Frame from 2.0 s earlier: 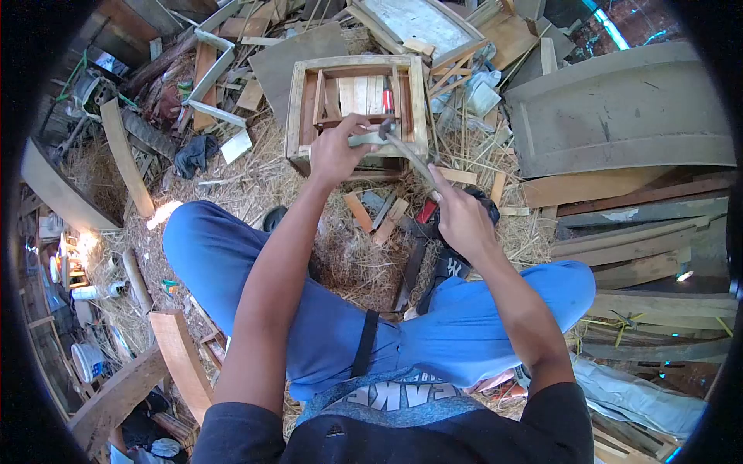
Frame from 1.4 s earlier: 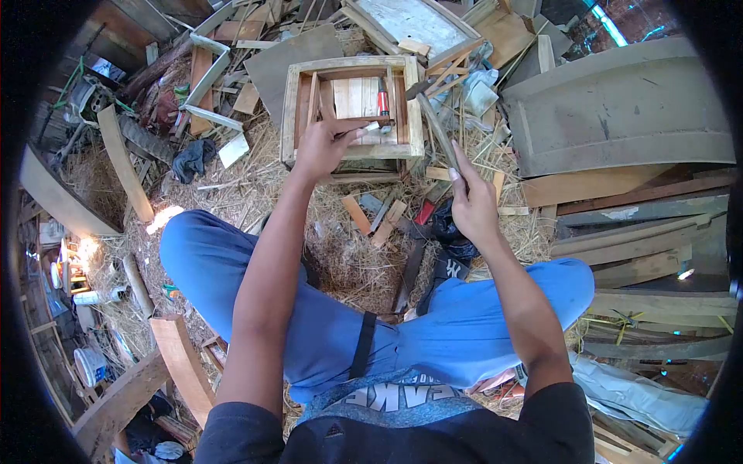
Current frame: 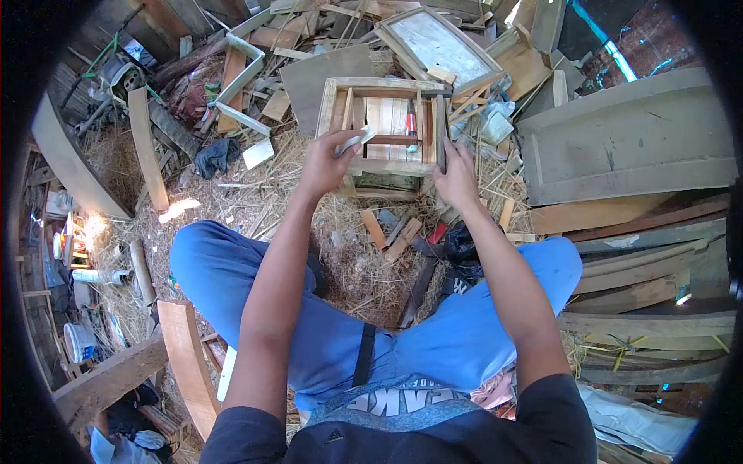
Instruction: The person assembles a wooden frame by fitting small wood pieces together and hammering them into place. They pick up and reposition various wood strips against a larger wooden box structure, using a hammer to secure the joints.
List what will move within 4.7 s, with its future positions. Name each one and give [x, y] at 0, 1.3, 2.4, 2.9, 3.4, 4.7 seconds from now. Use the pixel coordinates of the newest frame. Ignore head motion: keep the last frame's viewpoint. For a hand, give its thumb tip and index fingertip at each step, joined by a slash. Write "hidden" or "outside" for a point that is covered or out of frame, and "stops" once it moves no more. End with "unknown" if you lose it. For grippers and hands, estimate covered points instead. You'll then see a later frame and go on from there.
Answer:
hammer with wooden handle: [441, 133] hidden [452, 168] stops
small rectangular wooden frame: [383, 116] [377, 107] [398, 137] [398, 133] [401, 132] [398, 139]
short pale wood strip: [354, 140] [309, 139] [362, 196] stops
left hand: [355, 145]/[362, 127] [315, 140]/[308, 125] [368, 172]/[353, 156] [368, 161]/[358, 144] stops
right hand: [438, 161]/[449, 135] [427, 101]/[429, 87] [446, 130]/[438, 111] [447, 126]/[440, 108] [449, 123]/[443, 103] [442, 131]/[449, 107]

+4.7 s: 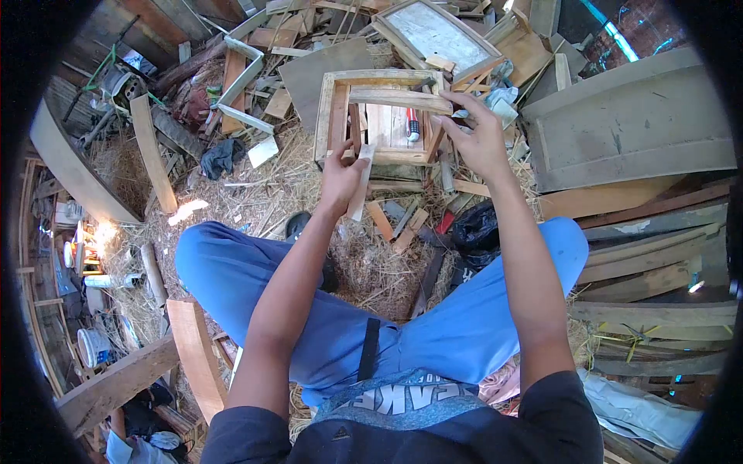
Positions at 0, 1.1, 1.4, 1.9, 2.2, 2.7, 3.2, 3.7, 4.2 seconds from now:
small rectangular wooden frame: [396, 128] [396, 122] [397, 122] [408, 123] [410, 123] [410, 123] [411, 112] [411, 107] [400, 110]
left hand: [366, 156]/[356, 137] [368, 156]/[357, 139] [367, 155]/[357, 140] [370, 151]/[371, 139] [368, 149]/[372, 140] [367, 148]/[371, 137] [368, 159]/[354, 128] stops
right hand: [438, 117]/[444, 92] [435, 120]/[446, 81] [434, 118]/[446, 81] [444, 99]/[455, 85] [449, 98]/[461, 87] [450, 98]/[463, 85] [453, 94]/[463, 80] [451, 98]/[461, 70] [438, 104]/[448, 76]

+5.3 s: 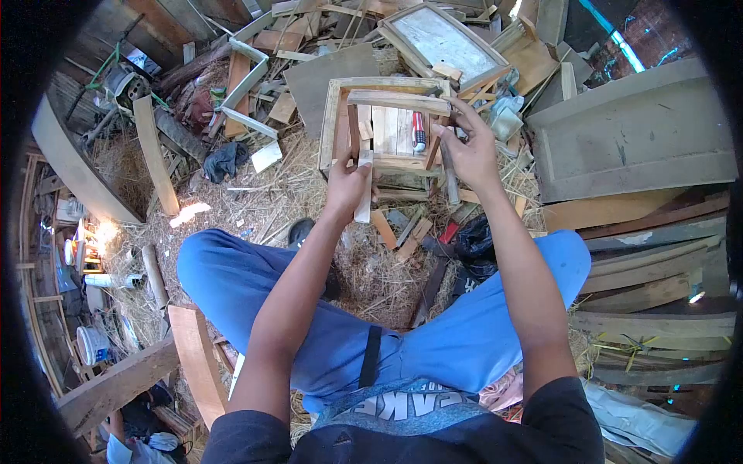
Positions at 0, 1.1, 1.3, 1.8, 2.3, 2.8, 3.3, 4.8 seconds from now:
right hand: [436, 125]/[443, 96] [435, 126]/[443, 95] [435, 126]/[442, 96] [435, 126]/[442, 94] [438, 131]/[441, 96] [436, 130]/[441, 96] [434, 129]/[441, 96] [438, 139]/[446, 111]

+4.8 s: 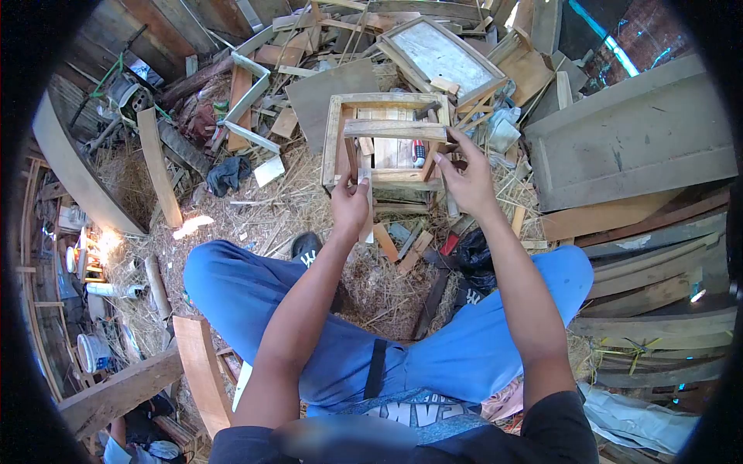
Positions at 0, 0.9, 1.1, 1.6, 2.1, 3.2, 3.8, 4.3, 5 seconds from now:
hammer with wooden handle: [446, 177] [446, 177] [446, 177] [446, 177] [450, 159] [418, 205] [403, 202] [399, 195] [404, 189]
right hand: [437, 154]/[445, 127] [438, 154]/[446, 131] [437, 153]/[447, 129] [439, 154]/[444, 132] [449, 174]/[456, 172] [448, 243]/[450, 242] [435, 232]/[440, 234] stops

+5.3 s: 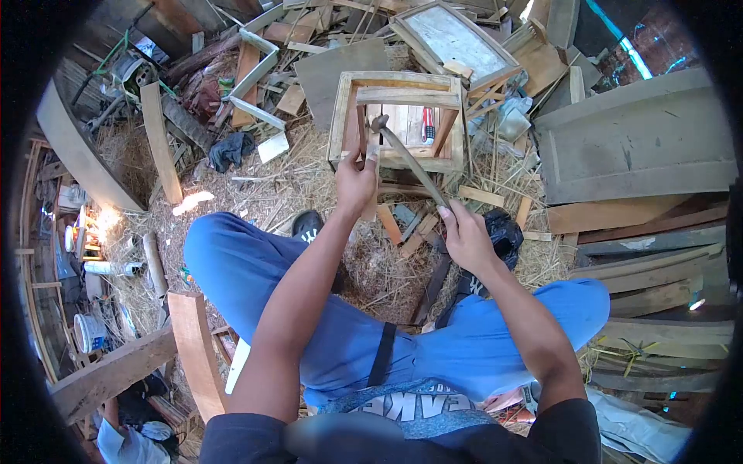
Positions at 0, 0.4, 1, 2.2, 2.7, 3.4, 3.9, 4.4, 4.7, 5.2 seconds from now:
hammer with wooden handle: [414, 165] [426, 158] [429, 170] [416, 144] [416, 149] [418, 173] [416, 171] [412, 163] [417, 155] [414, 170]
right hand: [443, 207]/[447, 212] [446, 197]/[452, 202] [448, 208]/[457, 208] [439, 168]/[430, 134] [440, 174]/[431, 139] [447, 212]/[440, 182] [445, 211]/[436, 178] [444, 209]/[438, 175] [448, 204]/[444, 169] [445, 209]/[434, 176]

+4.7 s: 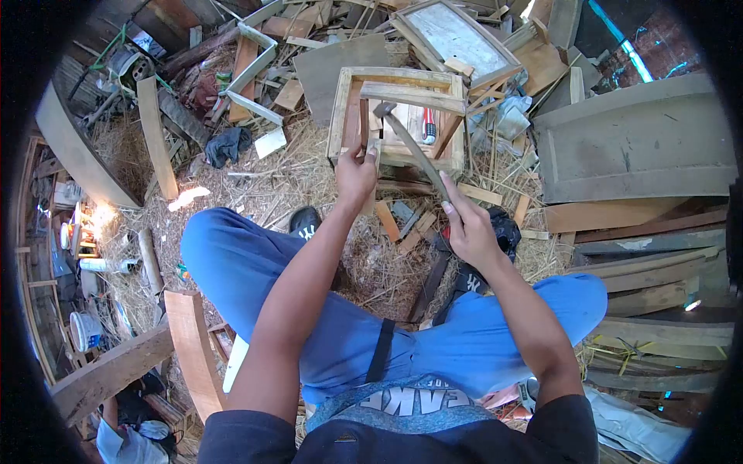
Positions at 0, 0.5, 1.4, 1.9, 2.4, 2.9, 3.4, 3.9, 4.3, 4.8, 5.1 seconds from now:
hammer with wooden handle: [419, 153] [415, 168] [422, 163] [420, 164] [431, 170] [553, 137] [545, 147] [543, 154] [547, 144] [564, 143] [562, 139]
small rectangular wooden frame: [406, 121] [406, 121] [407, 119] [406, 119] [405, 125] [435, 132] [438, 149] [441, 155] [436, 152] [451, 154] [460, 138]
short pale wood strip: [373, 179] [373, 177] [373, 178] [373, 178] [373, 177] [385, 184] [386, 161] [382, 129] [377, 125] [392, 178] [394, 186]
left hand: [373, 148]/[364, 139] [373, 145]/[363, 137] [370, 149]/[364, 143] [373, 146]/[363, 138] [374, 146]/[364, 136] [379, 146]/[371, 129] [379, 139]/[373, 115] [380, 135]/[377, 115] [376, 130]/[374, 110] [393, 141]/[389, 121] [406, 150]/[402, 132]
right hand: [450, 203]/[446, 167] [446, 208]/[435, 174] [449, 204]/[440, 174] [452, 200]/[441, 172] [459, 200]/[451, 174] [507, 165]/[509, 152] [517, 162]/[500, 157] [519, 168]/[497, 159] [515, 172]/[498, 160] [530, 169]/[511, 149] [523, 166]/[518, 147]

